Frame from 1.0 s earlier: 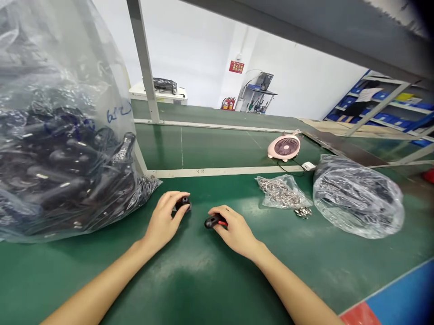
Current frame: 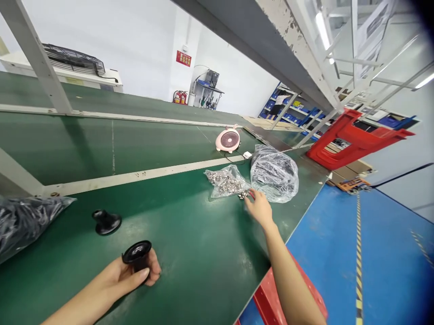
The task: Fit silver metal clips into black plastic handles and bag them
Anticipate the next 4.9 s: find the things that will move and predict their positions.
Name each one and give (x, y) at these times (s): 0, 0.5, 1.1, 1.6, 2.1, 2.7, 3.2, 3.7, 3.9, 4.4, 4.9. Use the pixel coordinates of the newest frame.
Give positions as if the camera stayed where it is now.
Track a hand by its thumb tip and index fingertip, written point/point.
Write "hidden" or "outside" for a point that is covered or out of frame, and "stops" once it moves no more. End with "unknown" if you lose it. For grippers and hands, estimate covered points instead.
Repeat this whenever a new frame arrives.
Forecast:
black plastic handle: (140, 255) (137, 256) (134, 259) (122, 263) (130, 280) (136, 284) (141, 286) (141, 286) (140, 290) (141, 297) (138, 294)
red-handled metal tool: (252, 194) (213, 207) (196, 208) (164, 262) (173, 268) (185, 250) (154, 272) (175, 251) (173, 264) (160, 284) (157, 292)
small bunch of silver metal clips: (243, 195) (199, 205) (193, 203) stops
silver metal clip: hidden hidden (187, 219) (142, 259) (149, 280) (159, 269) (141, 286) (141, 286) (140, 290) (140, 296) (138, 293)
right hand: (244, 198)/(242, 190) (207, 208)/(206, 209) (188, 213)/(190, 220) (142, 276)/(145, 268) (154, 287)/(146, 282) (160, 262)/(158, 261) (150, 274)/(149, 271) (175, 252)/(161, 257) (170, 268)/(158, 274) (144, 300)/(143, 296) (136, 307)/(139, 303)

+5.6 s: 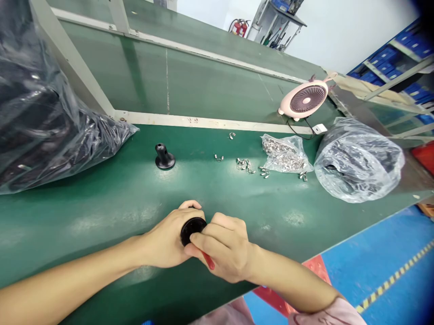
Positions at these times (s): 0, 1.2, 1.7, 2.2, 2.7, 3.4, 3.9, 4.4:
black plastic handle: (192, 231) (189, 216) (185, 192) hidden hidden hidden hidden hidden
black plastic handle: (164, 158) (164, 158) (164, 158) (164, 158) (164, 158) (196, 195) (190, 222) (190, 231)
red-handled metal tool: (207, 258) (267, 233) (245, 179) (244, 184) (243, 189) (225, 154) (232, 203) (202, 250)
silver metal clip: (218, 158) (218, 158) (218, 158) (218, 158) (218, 158) (215, 178) (211, 203) (189, 229)
left hand: (201, 242)/(193, 239) (208, 217)/(196, 219) (184, 174)/(194, 202) unknown
right hand: (190, 247)/(194, 242) (271, 227)/(251, 231) (251, 163)/(247, 173) unknown

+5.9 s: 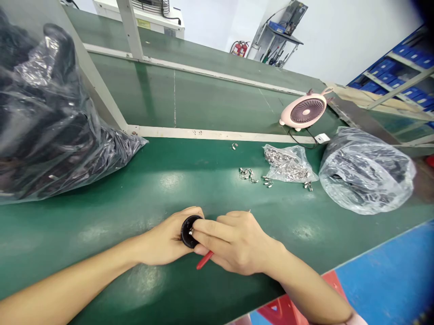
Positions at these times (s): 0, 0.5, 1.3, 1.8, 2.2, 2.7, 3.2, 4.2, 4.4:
red-handled metal tool: (205, 260) (210, 267) (234, 248) (234, 243) (234, 248) (234, 249) (232, 246) (218, 230) (220, 229)
left hand: (209, 243)/(200, 236) (207, 242)/(198, 238) (209, 246)/(200, 242) (210, 244)/(201, 244) (209, 247)/(205, 246) (209, 245)/(206, 245) (212, 246)/(208, 245) (210, 242)/(204, 242) (208, 239)/(201, 239)
right hand: (201, 247)/(196, 234) (201, 253)/(196, 238) (214, 252)/(210, 245) (212, 241)/(210, 246) (212, 246)/(209, 248) (212, 246)/(209, 251) (209, 240)/(208, 251) (215, 232)/(204, 234) (231, 223)/(219, 232)

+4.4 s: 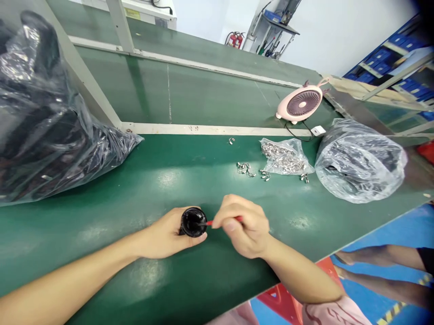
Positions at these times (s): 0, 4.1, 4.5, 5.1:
black plastic handle: hidden (384, 196) (284, 191) (174, 218)
red-handled metal tool: (218, 222) (327, 204) (285, 182) (255, 167)
right hand: (229, 216)/(218, 225) (342, 196)/(305, 210) (293, 204)/(295, 191) (240, 185)/(239, 178)

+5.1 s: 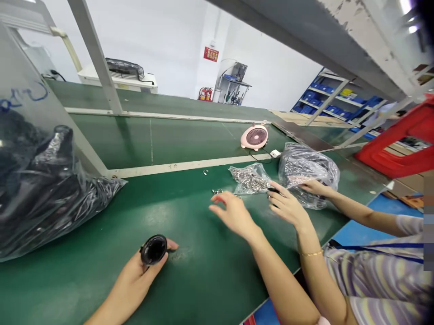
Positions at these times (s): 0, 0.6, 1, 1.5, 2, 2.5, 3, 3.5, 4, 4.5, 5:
black plastic handle: (154, 251) (157, 253) (158, 254) (148, 255) (158, 268) (159, 274) (162, 271) (162, 270) (162, 271) (161, 274) (162, 289)
red-handled metal tool: (219, 193) (205, 206) (198, 213) (181, 252) (196, 248) (174, 283) (184, 258) (177, 261) (174, 258) (172, 266) (176, 269)
silver metal clip: hidden (190, 214) (188, 217) (165, 255) (166, 256) (156, 268) (160, 270) (160, 268) (159, 269) hidden hidden
left hand: (167, 252)/(172, 247) (164, 254)/(161, 267) (163, 257)/(161, 266) (164, 254)/(163, 258) (169, 267)/(171, 267) (171, 271)/(164, 282) (170, 272)/(166, 278) (171, 272)/(161, 280) (170, 271)/(161, 282) (171, 275)/(173, 278) (175, 286)/(177, 294)
right hand: (210, 210)/(209, 205) (197, 209)/(197, 211) (196, 220)/(193, 222) (165, 267)/(162, 259) (170, 269)/(171, 262) (166, 274)/(161, 281) (177, 261)/(167, 266) (171, 271)/(165, 269) (166, 262)/(166, 268) (154, 272)/(161, 271) (158, 277)/(161, 280)

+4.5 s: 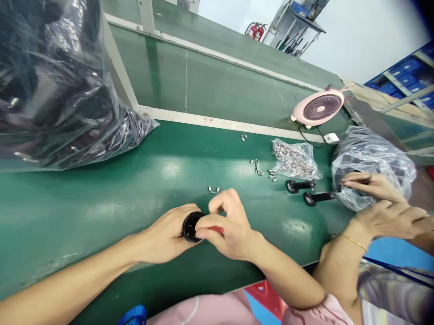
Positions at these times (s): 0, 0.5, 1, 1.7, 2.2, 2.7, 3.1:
black plastic handle: (193, 227) (198, 243) (201, 243) hidden hidden hidden hidden
black plastic handle: (299, 186) (299, 186) (299, 186) (299, 186) (299, 186) (283, 187) (173, 213)
red-handled metal tool: (214, 229) (224, 237) (218, 205) (240, 194) (269, 191) (327, 199) (234, 204)
left hand: (205, 233)/(205, 235) (214, 248)/(214, 255) (210, 237)/(221, 243) unknown
right hand: (197, 230)/(199, 228) (208, 243)/(201, 239) (210, 202)/(206, 219) (249, 168)/(241, 187) (274, 181)/(257, 196) (308, 189)/(298, 186) (217, 212)/(212, 203)

